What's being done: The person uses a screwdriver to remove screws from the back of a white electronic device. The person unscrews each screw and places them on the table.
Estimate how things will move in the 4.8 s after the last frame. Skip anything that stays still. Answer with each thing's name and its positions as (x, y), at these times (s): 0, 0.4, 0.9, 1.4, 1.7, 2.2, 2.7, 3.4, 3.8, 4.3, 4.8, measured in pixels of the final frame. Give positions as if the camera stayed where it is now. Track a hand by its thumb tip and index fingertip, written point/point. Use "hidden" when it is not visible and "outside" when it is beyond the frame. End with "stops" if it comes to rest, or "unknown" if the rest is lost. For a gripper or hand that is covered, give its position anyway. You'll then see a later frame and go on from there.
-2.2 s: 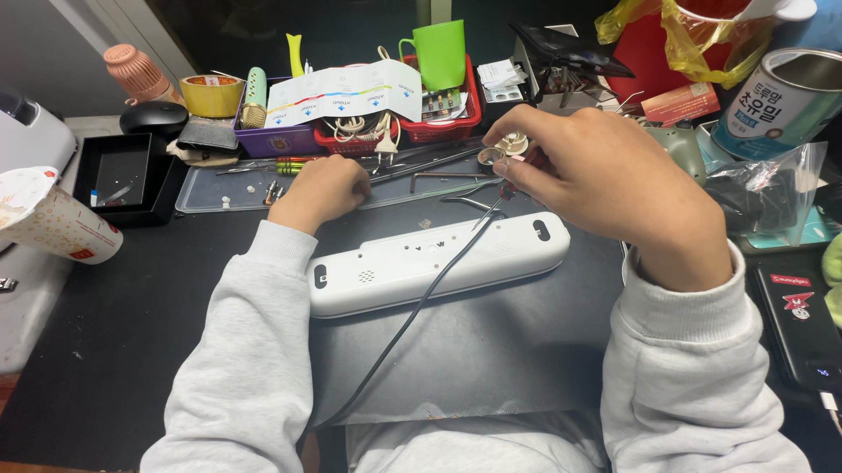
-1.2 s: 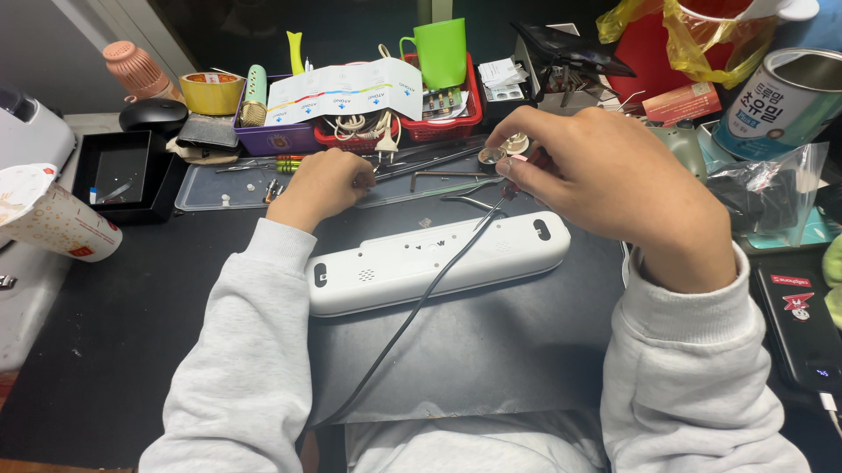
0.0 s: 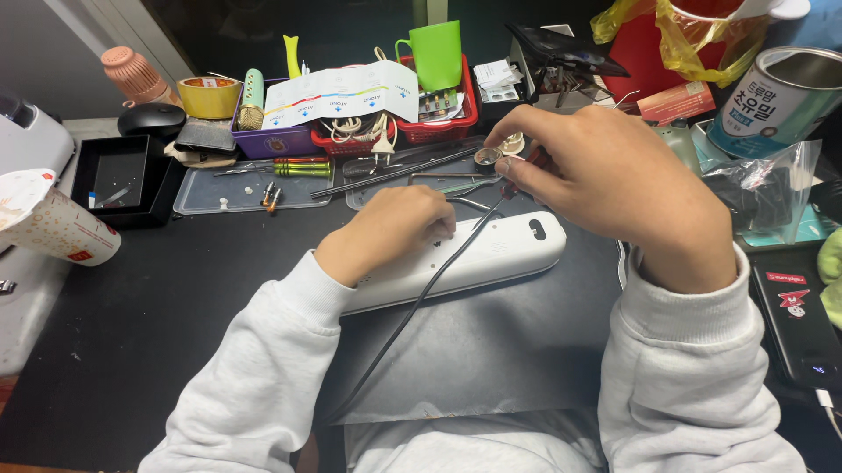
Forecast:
small red-handled screwdriver: (509, 189) (508, 190) (508, 191) (505, 191) (505, 191) (500, 193) (490, 194) (469, 187) (469, 186) (466, 190) (464, 191)
left hand: (427, 236)/(442, 238) (438, 233)/(444, 242) (436, 234)/(442, 246) (443, 235)/(446, 231) (446, 235)/(447, 229) (442, 231)/(444, 229) (445, 219)/(440, 224) (446, 217)/(415, 243) (447, 217)/(419, 240) (447, 217)/(413, 246) (447, 217)/(413, 246)
right hand: (512, 163)/(495, 150) (510, 164)/(490, 152) (512, 165)/(492, 150) (510, 167)/(490, 155) (505, 167)/(491, 154) (500, 170)/(483, 154) (486, 175)/(479, 160) (480, 175)/(474, 170) (468, 171)/(472, 170) (465, 176)/(469, 176) (466, 177)/(467, 178)

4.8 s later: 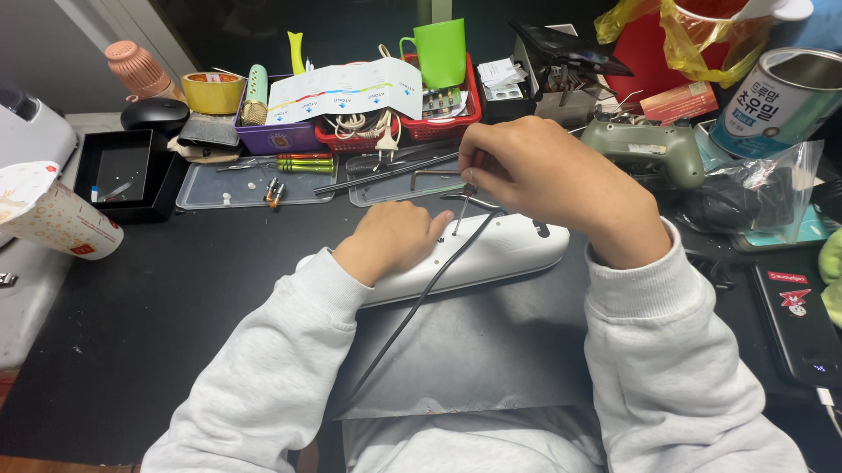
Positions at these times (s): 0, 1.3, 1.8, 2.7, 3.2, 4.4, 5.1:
small red-handled screwdriver: (470, 188) (465, 186) (462, 188) (467, 185) (465, 185) (448, 200) (452, 196)
right hand: (472, 174)/(472, 174) (467, 172)/(464, 171) (467, 180)/(452, 178) (461, 169)/(462, 161) (460, 166)/(463, 163) (453, 191)/(430, 196) (467, 193)/(431, 198)

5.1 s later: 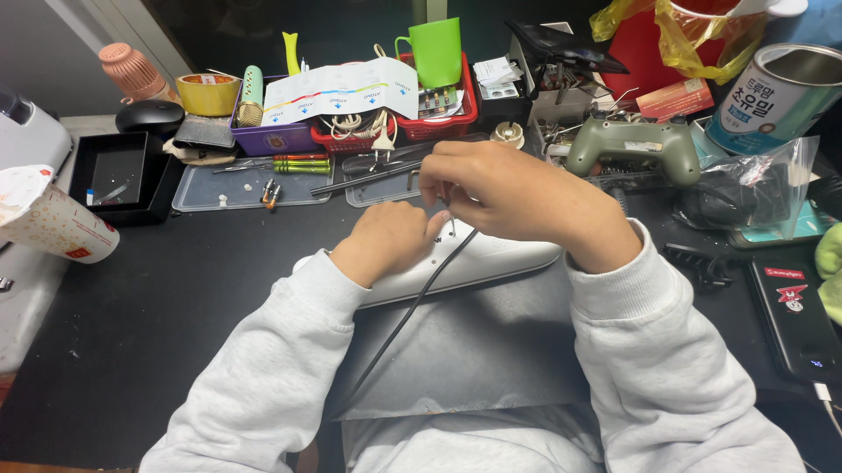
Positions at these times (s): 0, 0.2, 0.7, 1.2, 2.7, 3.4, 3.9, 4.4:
right hand: (463, 192)/(427, 198) (464, 188)/(428, 191) (462, 191)/(426, 191) (464, 191)/(433, 190) (444, 170)/(413, 139) (449, 177)/(408, 161) (445, 181)/(429, 179) (450, 178)/(405, 148)

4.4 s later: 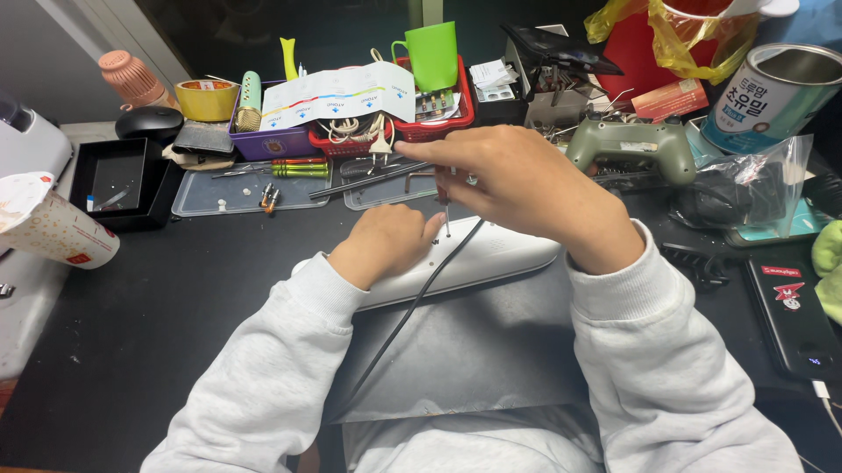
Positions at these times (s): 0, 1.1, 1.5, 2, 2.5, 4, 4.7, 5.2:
right hand: (446, 180)/(401, 151) (455, 173)/(424, 128) (449, 181)/(418, 168) (460, 182)/(417, 151) (442, 179)/(443, 179) (445, 185)/(419, 171) (436, 195)/(406, 176) (432, 208)/(429, 191)

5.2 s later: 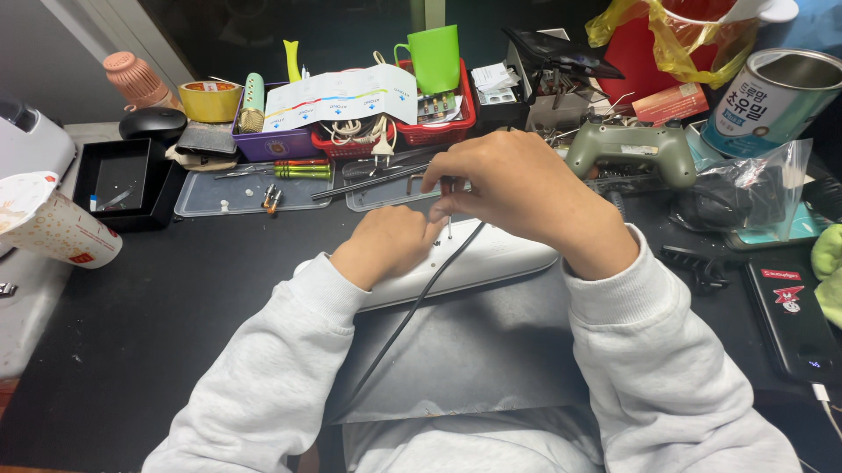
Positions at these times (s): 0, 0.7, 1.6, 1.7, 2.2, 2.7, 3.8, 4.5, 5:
left hand: (443, 217)/(415, 248) (446, 218)/(415, 245) (446, 217)/(414, 248) (446, 217)/(415, 246) (445, 217)/(415, 247) (442, 211)/(413, 251) (430, 206)/(410, 230) (346, 191)/(353, 186) (344, 193)/(356, 193)
right hand: (434, 210)/(432, 193) (445, 192)/(428, 176) (453, 186)/(415, 163) (448, 191)/(427, 179) (449, 182)/(445, 173) (443, 190)/(452, 194) (462, 194)/(443, 191) (451, 194)/(438, 187) (466, 186)/(424, 180)

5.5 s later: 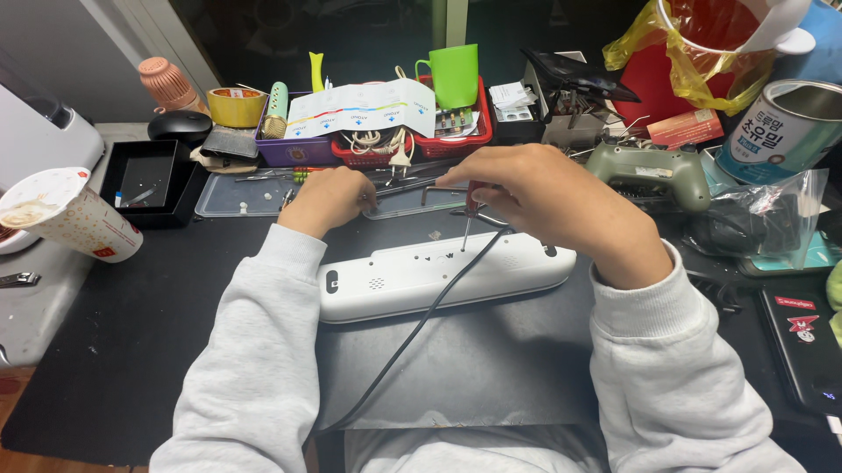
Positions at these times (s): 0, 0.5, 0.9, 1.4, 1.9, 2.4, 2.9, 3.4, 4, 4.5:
left hand: (362, 205)/(373, 201) (366, 209)/(373, 201) (363, 209)/(366, 203) (367, 209)/(365, 204) (370, 212)/(365, 208) (373, 212)/(366, 208) (376, 216)/(371, 211) (372, 212)/(365, 208) (382, 213)/(371, 210) (366, 206)/(378, 198)
right hand: (483, 195)/(444, 188) (477, 193)/(441, 179) (472, 205)/(457, 197) (468, 204)/(452, 191) (466, 202)/(452, 190) (469, 197)/(457, 198) stops

